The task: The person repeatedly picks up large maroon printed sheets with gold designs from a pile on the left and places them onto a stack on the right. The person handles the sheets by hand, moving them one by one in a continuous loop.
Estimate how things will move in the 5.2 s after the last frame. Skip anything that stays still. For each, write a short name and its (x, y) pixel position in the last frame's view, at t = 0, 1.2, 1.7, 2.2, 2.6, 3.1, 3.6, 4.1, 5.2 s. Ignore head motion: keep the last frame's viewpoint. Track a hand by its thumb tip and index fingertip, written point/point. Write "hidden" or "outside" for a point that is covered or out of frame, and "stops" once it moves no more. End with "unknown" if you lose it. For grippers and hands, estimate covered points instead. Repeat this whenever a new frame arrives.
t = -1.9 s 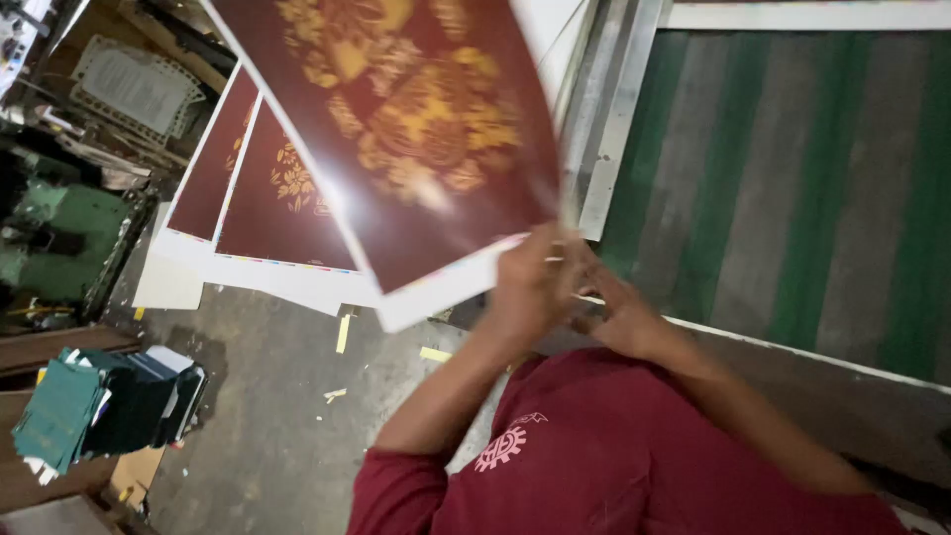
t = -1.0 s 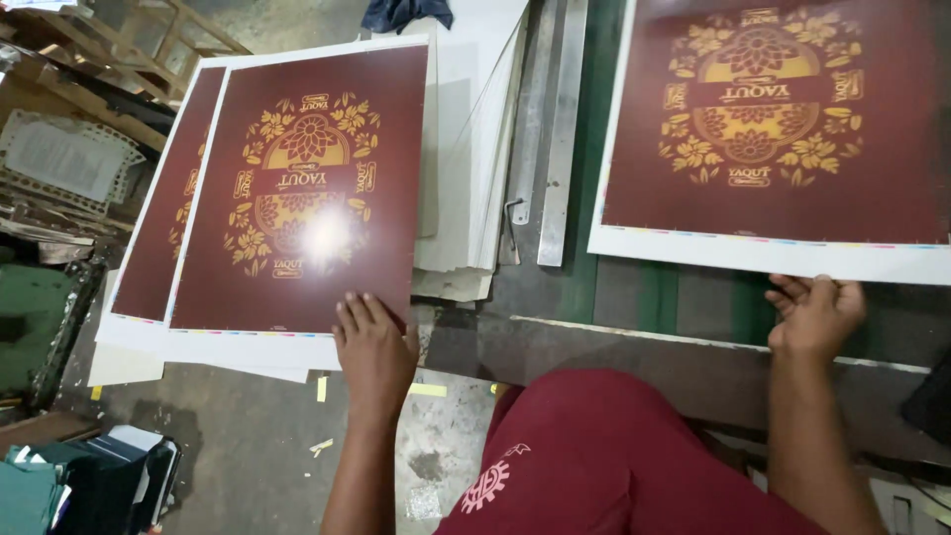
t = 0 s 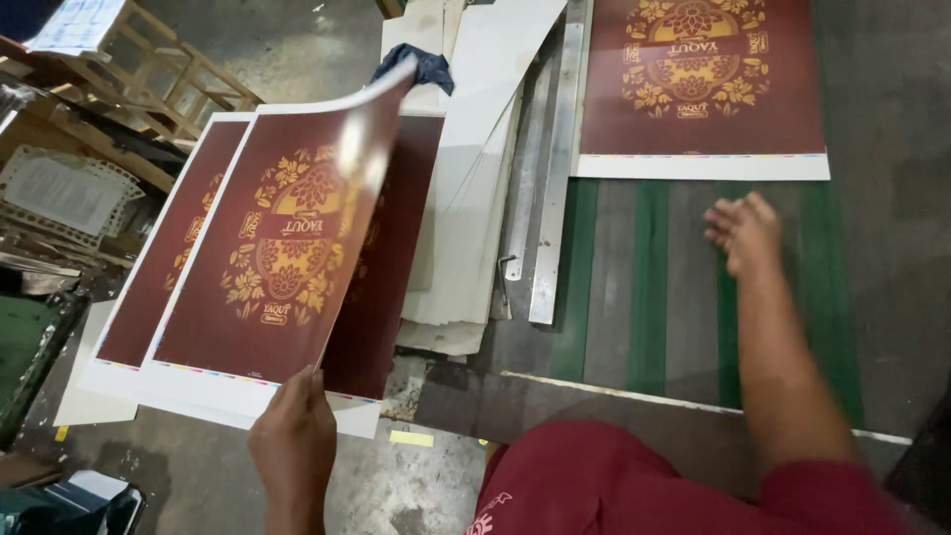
maroon sheet with gold design: (293, 230) (696, 184) (690, 124) (699, 98) (699, 98) hidden hidden hidden hidden
maroon sheet with gold design: (379, 282) (379, 282) (294, 243) (328, 219) (487, 229) (670, 255) (659, 245) (696, 195) (696, 195)
maroon sheet with gold design: hidden hidden hidden (299, 242) (299, 242) (299, 242) (312, 239) (314, 246) (594, 217)
left hand: (316, 377)/(314, 373) (385, 391)/(336, 364) (371, 380)/(357, 389) (413, 360)/(418, 363) (608, 384)/(602, 346) (441, 388)/(386, 339) (388, 372)/(382, 371) (368, 372)/(364, 367) (502, 383)/(489, 342)
right hand: (732, 202)/(736, 204) (788, 342)/(789, 326) (766, 253)/(763, 243) (619, 328)/(615, 308) (595, 368)/(585, 351) (782, 383)/(794, 362) (756, 343)/(759, 331) (726, 284)/(729, 272) (710, 359)/(714, 345)

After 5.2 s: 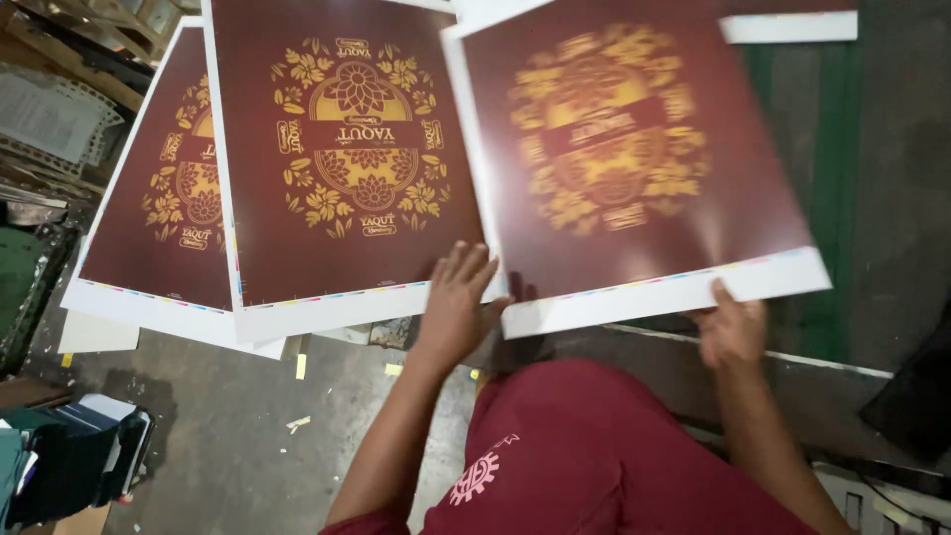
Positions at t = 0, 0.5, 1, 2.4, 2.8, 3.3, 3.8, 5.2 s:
maroon sheet with gold design: (606, 131) (738, 138) (713, 60) hidden hidden hidden hidden hidden
maroon sheet with gold design: (360, 137) (361, 131) (372, 122) (668, 127) (696, 150) (708, 68) (708, 68) hidden
maroon sheet with gold design: (171, 166) (171, 166) (171, 166) (230, 190) (241, 153) (298, 158) (479, 149) (735, 150)
maroon sheet with gold design: hidden hidden hidden hidden (309, 229) (309, 229) (309, 229) (284, 150)
left hand: (508, 302)/(495, 261) (436, 311)/(419, 258) (417, 285)/(409, 256) (315, 294)/(266, 282) (252, 274)/(246, 292) (358, 267)/(352, 283) (594, 265)/(595, 261) (298, 270)/(294, 287)
right hand: (716, 281)/(720, 268) (808, 304)/(815, 292) (777, 188)/(775, 183) (834, 324)/(824, 314) (810, 323)/(821, 304) (770, 247)/(781, 232) (576, 327)/(573, 306) (777, 312)/(781, 302)

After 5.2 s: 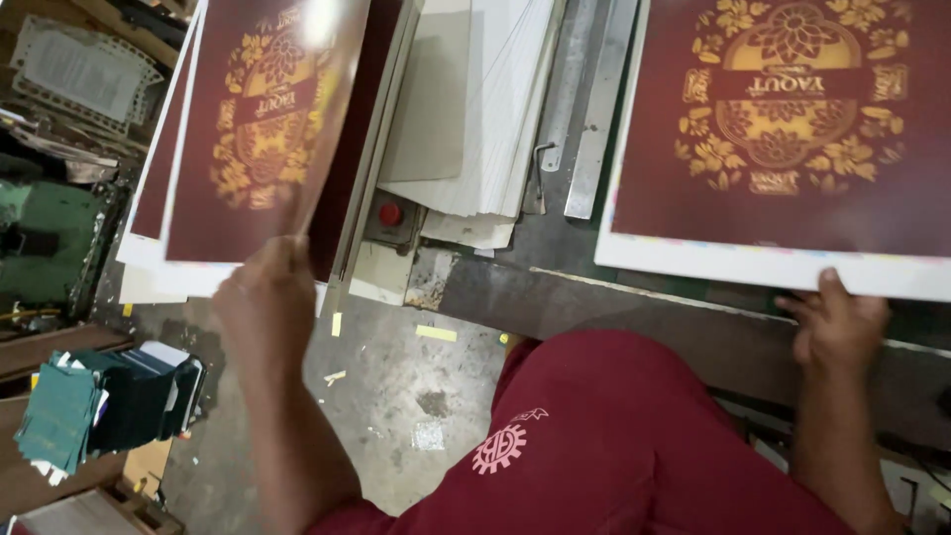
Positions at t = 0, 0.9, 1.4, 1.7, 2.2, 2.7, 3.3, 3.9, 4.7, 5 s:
maroon sheet with gold design: (795, 86) outside hidden hidden hidden hidden hidden hidden hidden hidden
maroon sheet with gold design: (270, 107) (479, 94) (621, 96) (715, 89) (747, 96) (747, 80) (757, 10) outside outside outside
maroon sheet with gold design: (156, 171) (156, 171) (156, 171) (156, 171) (227, 115) (234, 113) (246, 114) (232, 66) outside outside
left hand: (299, 238)/(296, 256) (639, 237)/(635, 222) (481, 227)/(459, 201) (360, 249)/(287, 232) (314, 275)/(291, 280) (254, 245)/(239, 269) (319, 256)/(305, 279) (316, 257)/(308, 251) (541, 168)/(542, 171) (643, 211)/(634, 185)
right hand: (827, 274)/(833, 263) (616, 291)/(614, 239) (754, 263)/(755, 253) (832, 266)/(842, 241) (851, 277)/(856, 264) (836, 265)/(845, 248) (820, 188)/(835, 169) outside (579, 254)/(565, 203) (678, 179)/(671, 180)

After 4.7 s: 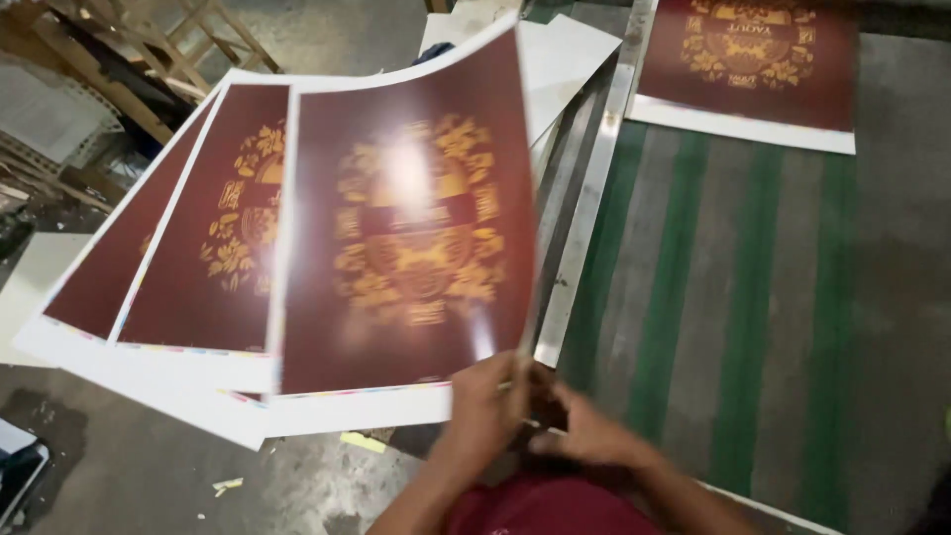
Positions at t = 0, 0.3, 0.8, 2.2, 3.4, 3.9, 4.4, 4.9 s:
maroon sheet with gold design: (416, 220) (532, 213) (722, 217) (628, 177) hidden hidden hidden hidden
maroon sheet with gold design: (242, 208) (242, 208) (278, 241) (522, 267) (721, 179) (801, 147) (801, 147) hidden
maroon sheet with gold design: (126, 253) (126, 253) (126, 253) (126, 253) (261, 252) (417, 313) (572, 237) (750, 287)
left hand: (524, 365)/(524, 366) (611, 426)/(604, 398) (385, 409)/(315, 366) (531, 373)/(532, 365) (253, 352)/(248, 368) (451, 387)/(454, 379) (507, 369)/(508, 344) (271, 398)/(229, 381)
right hand: (541, 431)/(533, 377) (632, 372)/(625, 369) (787, 363)/(791, 352) (660, 393)/(659, 387) (746, 273)/(743, 268) (585, 374)/(583, 347) (645, 373)/(636, 368) (767, 421)/(767, 416)

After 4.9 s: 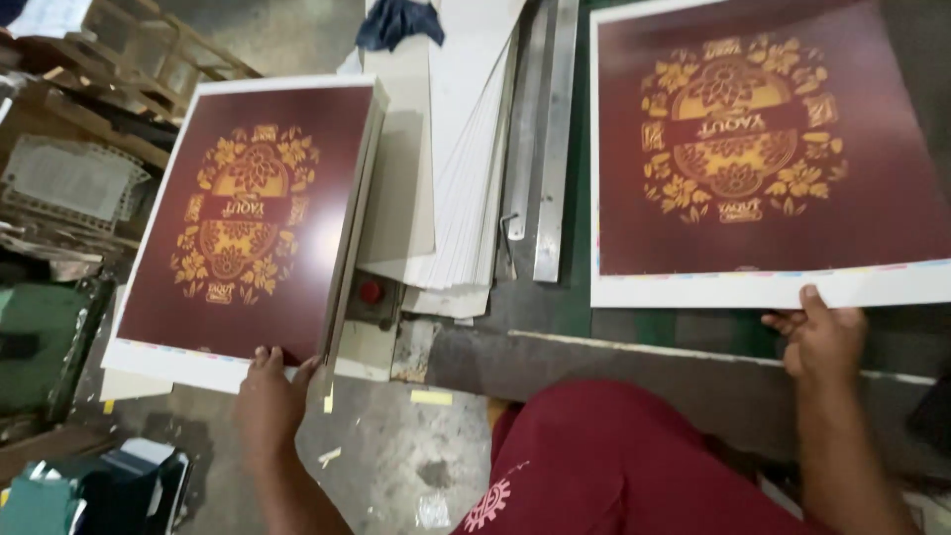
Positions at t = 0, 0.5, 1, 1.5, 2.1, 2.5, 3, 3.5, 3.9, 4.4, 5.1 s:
maroon sheet with gold design: (739, 131) (714, 75) outside outside outside hidden hidden hidden hidden hidden hidden
maroon sheet with gold design: (245, 213) (249, 222) (322, 235) (483, 175) (704, 161) (713, 130) (688, 32) (688, 32) (688, 32) hidden hidden
maroon sheet with gold design: hidden hidden (168, 261) (168, 261) (168, 261) (246, 230) (224, 233) (389, 229) (572, 165) (697, 169) (680, 86)
maroon sheet with gold design: hidden hidden hidden hidden hidden hidden (210, 224) (210, 224) (210, 224) (210, 224) (240, 238)
left hand: (316, 361)/(277, 354) (271, 356)/(267, 373) (411, 320)/(416, 317) (553, 290)/(538, 259) (315, 370)/(260, 362) (285, 362)/(281, 372) (280, 354)/(278, 367) (605, 293)/(588, 283) (407, 285)/(408, 281) (321, 347)/(268, 341) (296, 345)/(294, 357)
right hand: (806, 284)/(807, 280) (755, 202)/(754, 196) (631, 277)/(626, 260) (636, 276)/(629, 272) (792, 297)/(796, 285) (767, 260)/(769, 249) (742, 204)/(760, 193) (583, 335)/(574, 312) (718, 302)/(719, 290) (810, 322)/(821, 304) (740, 269)/(749, 251)

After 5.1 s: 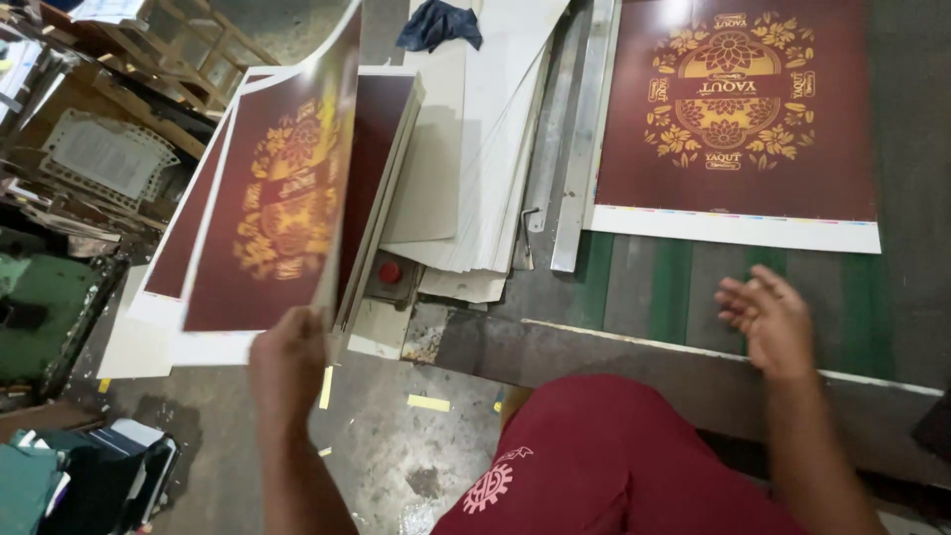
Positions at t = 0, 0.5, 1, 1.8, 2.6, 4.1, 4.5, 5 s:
maroon sheet with gold design: (285, 189) (461, 193) (690, 153) (738, 167) outside stops
maroon sheet with gold design: (371, 163) (371, 163) (371, 163) (283, 184) (479, 178) (714, 149) (696, 56) (696, 56)
maroon sheet with gold design: hidden hidden hidden hidden (266, 179) (271, 169) (249, 160) (440, 178)
left hand: (315, 310)/(311, 322) (596, 284)/(592, 279) (376, 285)/(344, 271) (301, 311)/(291, 331) (593, 291)/(593, 285) (314, 312)/(303, 327) (286, 308)/(285, 316) (573, 336)/(564, 319)
right hand: (750, 283)/(760, 268) (596, 340)/(589, 327) (743, 333)/(746, 322) (767, 316)/(773, 305) (588, 351)/(585, 314) (801, 313)/(813, 300) (759, 264)/(778, 253) (570, 364)/(561, 332)

